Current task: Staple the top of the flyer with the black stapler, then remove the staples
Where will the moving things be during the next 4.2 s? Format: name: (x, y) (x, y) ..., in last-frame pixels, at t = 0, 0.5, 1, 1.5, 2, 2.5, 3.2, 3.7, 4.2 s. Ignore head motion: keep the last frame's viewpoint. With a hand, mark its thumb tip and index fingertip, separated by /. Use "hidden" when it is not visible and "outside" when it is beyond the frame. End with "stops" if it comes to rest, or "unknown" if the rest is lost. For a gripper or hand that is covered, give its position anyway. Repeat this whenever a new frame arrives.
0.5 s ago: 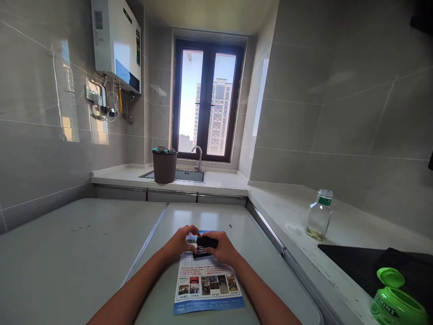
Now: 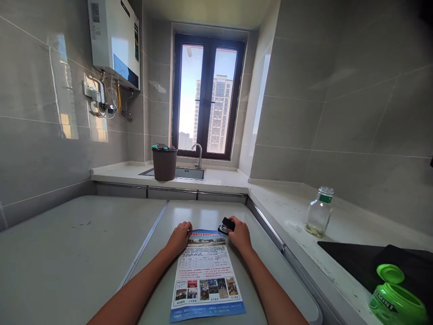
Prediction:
black stapler: (227, 227) (227, 232) (223, 241) (221, 240) (221, 241) (221, 242) (240, 238) (239, 239) hidden
blue and white printed flyer: (206, 270) (198, 256) (196, 259) stops
left hand: (191, 232)/(193, 232) (184, 220)/(184, 220) (184, 222)/(184, 223) (184, 223)/(185, 223) stops
right hand: (230, 230)/(227, 221) (231, 236)/(226, 228) (220, 227)/(221, 240) (220, 229)/(220, 240) (221, 230)/(220, 241) (220, 230)/(220, 240) (218, 232)/(220, 238) (214, 233)/(217, 239) unknown

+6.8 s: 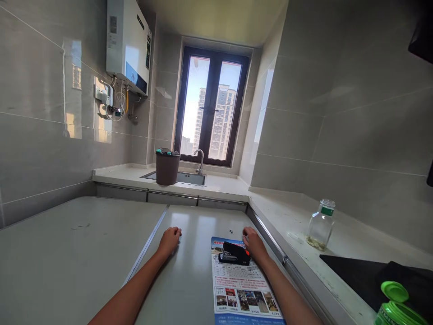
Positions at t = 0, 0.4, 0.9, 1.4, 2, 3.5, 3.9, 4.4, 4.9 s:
black stapler: (234, 255) (219, 254) (171, 252) (172, 251) (172, 251) (210, 253) (214, 242) (210, 247) (213, 247)
blue and white printed flyer: (240, 278) (221, 276) (169, 276) (171, 274) (171, 274) (214, 279) stops
left hand: (180, 229)/(180, 237) (170, 221)/(170, 226) (159, 219)/(160, 222) (162, 220)/(163, 224) (166, 221)/(166, 227) (182, 227)/(181, 233) (194, 257)/(198, 246) stops
right hand: (244, 237)/(240, 237) (219, 238)/(215, 230) (179, 235)/(177, 224) (216, 236)/(212, 230) (239, 239)/(237, 235) (216, 261)/(212, 252) (217, 244)/(215, 238) (214, 247)/(212, 238) (226, 236)/(224, 247)

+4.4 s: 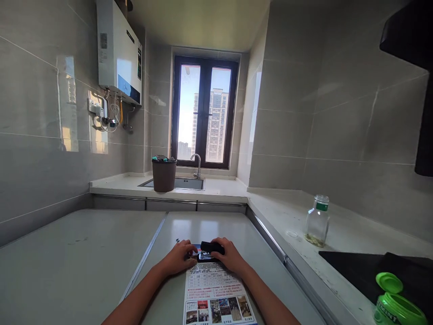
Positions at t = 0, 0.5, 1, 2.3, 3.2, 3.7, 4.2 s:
black stapler: (210, 252) (213, 252) (213, 252) (212, 241) (216, 238) (213, 252) (208, 251)
left hand: (196, 262)/(198, 255) (196, 261)/(199, 255) (196, 259)/(199, 256) (197, 237)/(198, 238) (196, 237)/(197, 240) (204, 246)/(204, 248) (207, 254)/(207, 257)
right hand: (213, 252)/(211, 243) (225, 240)/(225, 252) (226, 243)/(231, 253) (222, 244)/(212, 239) (226, 242)/(218, 234) (216, 258)/(215, 250) (205, 258)/(203, 255)

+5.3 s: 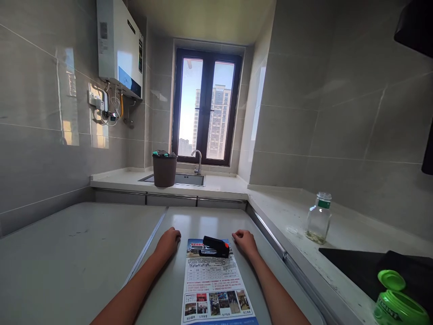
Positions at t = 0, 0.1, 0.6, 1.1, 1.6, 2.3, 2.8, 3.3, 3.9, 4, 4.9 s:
black stapler: (214, 247) (214, 247) (214, 247) (214, 247) (214, 247) (210, 247) (210, 248) (218, 235) (229, 235) (229, 237) (226, 250)
blue and white printed flyer: (214, 277) (214, 277) (214, 277) (214, 277) (214, 277) (214, 277) (214, 277) (214, 277) (204, 272) (201, 271) (199, 271)
left hand: (177, 237)/(181, 240) (181, 235)/(185, 235) (194, 234)/(196, 237) (197, 241)/(200, 240) (197, 247)/(200, 247) (192, 248)/(194, 249) (198, 250)/(201, 243) (197, 243)/(199, 236) (188, 234)/(191, 233) (186, 233)/(189, 232) (185, 233)/(187, 232)
right hand: (233, 234)/(234, 238) (233, 234)/(233, 236) (232, 235)/(231, 239) (232, 235)/(231, 239) (231, 236)/(230, 240) (210, 251)/(208, 239) (208, 254)/(207, 243) (217, 238)/(217, 230) (229, 238)/(228, 231) (228, 239)/(227, 232) (226, 237)/(224, 245)

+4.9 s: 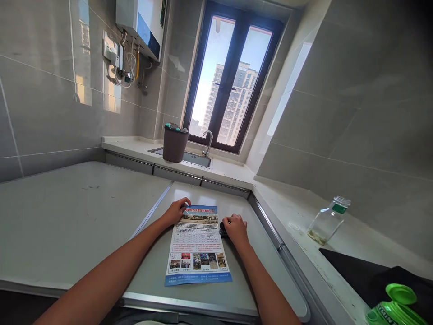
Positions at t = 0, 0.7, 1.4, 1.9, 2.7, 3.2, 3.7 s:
black stapler: (224, 229) (239, 227) (235, 223) (202, 219) (240, 232) (241, 235) hidden
blue and white printed flyer: (198, 242) (198, 242) (196, 243) (193, 247) (236, 253) (236, 253) hidden
left hand: (188, 207)/(190, 207) (188, 208)/(190, 207) (187, 208)/(190, 208) (188, 211)/(189, 212) (189, 211)/(189, 214) stops
right hand: (227, 218)/(223, 225) (220, 221)/(219, 227) (239, 227)/(238, 222) (203, 225)/(206, 222) (240, 234)/(239, 229) (252, 223)/(251, 229) unknown

